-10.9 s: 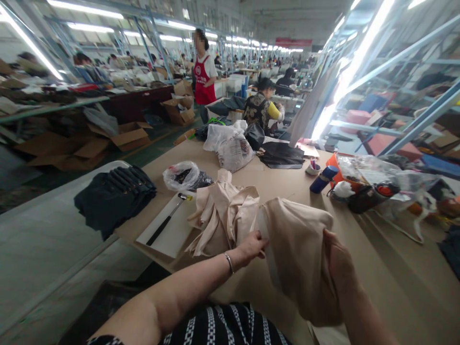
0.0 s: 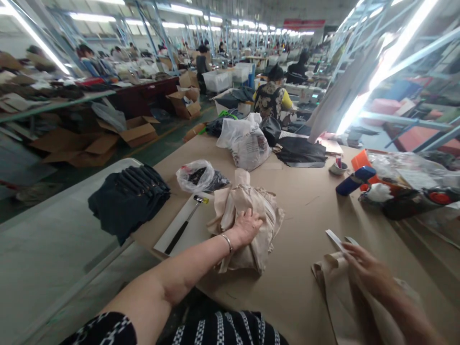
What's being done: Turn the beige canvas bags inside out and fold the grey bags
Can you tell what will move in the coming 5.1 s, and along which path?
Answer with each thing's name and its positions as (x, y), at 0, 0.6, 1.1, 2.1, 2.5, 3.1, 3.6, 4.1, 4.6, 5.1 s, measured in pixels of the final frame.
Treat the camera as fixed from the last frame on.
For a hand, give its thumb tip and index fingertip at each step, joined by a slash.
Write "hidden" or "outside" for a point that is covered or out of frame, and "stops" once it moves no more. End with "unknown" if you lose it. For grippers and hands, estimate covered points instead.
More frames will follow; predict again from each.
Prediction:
beige canvas bag: (252, 228) (249, 227) (252, 229) (253, 224) (255, 228) (257, 226) (256, 227) (268, 220) (263, 227) (271, 220)
left hand: (256, 229)/(260, 225) (240, 230)/(241, 230) (252, 225)/(251, 209) (252, 211)/(249, 198) (256, 210)/(252, 195) (257, 206)/(254, 205) (256, 204)/(254, 204) (261, 199)/(257, 201) (256, 208)/(258, 210) (256, 196)/(252, 199)

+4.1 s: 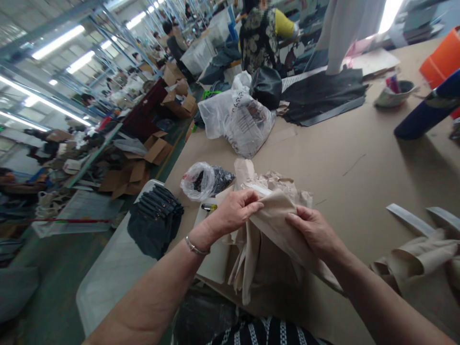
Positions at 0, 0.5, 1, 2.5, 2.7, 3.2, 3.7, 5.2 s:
beige canvas bag: (280, 230) (284, 232) (295, 225) (194, 295) (233, 266) (226, 265) (220, 276) hidden
left hand: (261, 204)/(258, 208) (262, 213)/(266, 213) (255, 199)/(253, 203) (236, 264)/(237, 263) (233, 273)/(233, 270) (235, 284)/(237, 279) (231, 279)/(232, 274) (238, 291)/(252, 270)
right hand: (284, 217)/(284, 223) (285, 212)/(282, 221) (311, 234)/(308, 235) (262, 299)/(253, 291) (277, 316)/(268, 314) (258, 260)/(252, 240) (278, 273)/(285, 280) (263, 288)/(276, 294)

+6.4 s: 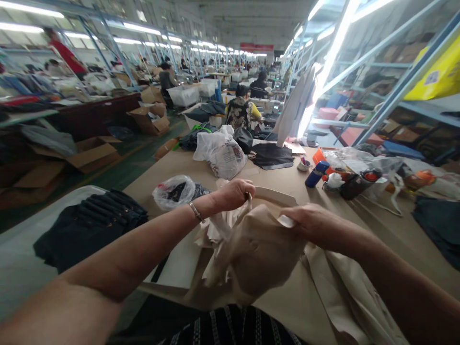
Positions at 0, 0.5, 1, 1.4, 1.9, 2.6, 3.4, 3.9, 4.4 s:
beige canvas bag: hidden (297, 239) (340, 280) (346, 261) stops
beige canvas bag: hidden hidden (243, 237) (244, 237) (244, 229) (249, 234) (255, 252) (273, 228) (257, 240)
left hand: (248, 200)/(250, 206) (278, 201)/(278, 197) (241, 238)/(242, 238) (240, 245)/(242, 245) (254, 209)/(255, 217) (252, 225)/(258, 223) (266, 241)/(271, 229) (247, 246)/(260, 236) (233, 212)/(237, 212)
right hand: (287, 234)/(291, 241) (326, 218)/(320, 223) (324, 247)/(320, 244) (254, 243)/(253, 241) (260, 217)/(251, 214) (266, 214)/(265, 219) (264, 230)/(263, 222) (297, 215)/(280, 218) unknown

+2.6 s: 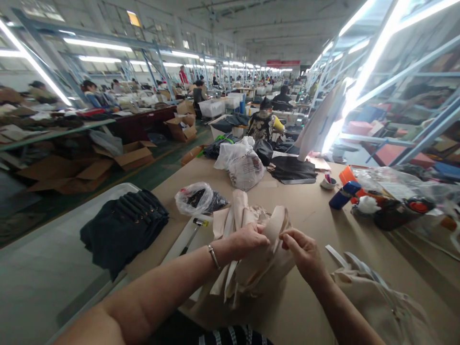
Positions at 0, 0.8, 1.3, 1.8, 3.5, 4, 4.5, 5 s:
beige canvas bag: (264, 257) (269, 279) (290, 256) (271, 266) (370, 315) stops
left hand: (268, 246)/(275, 244) (284, 269)/(289, 255) (263, 271)/(277, 262) (250, 229)/(253, 230) (251, 264)/(254, 257) (257, 247)/(255, 240) (242, 238)/(241, 230) (259, 216)/(261, 221)
right hand: (284, 236)/(283, 242) (280, 253)/(279, 243) (320, 243)/(299, 242) unknown

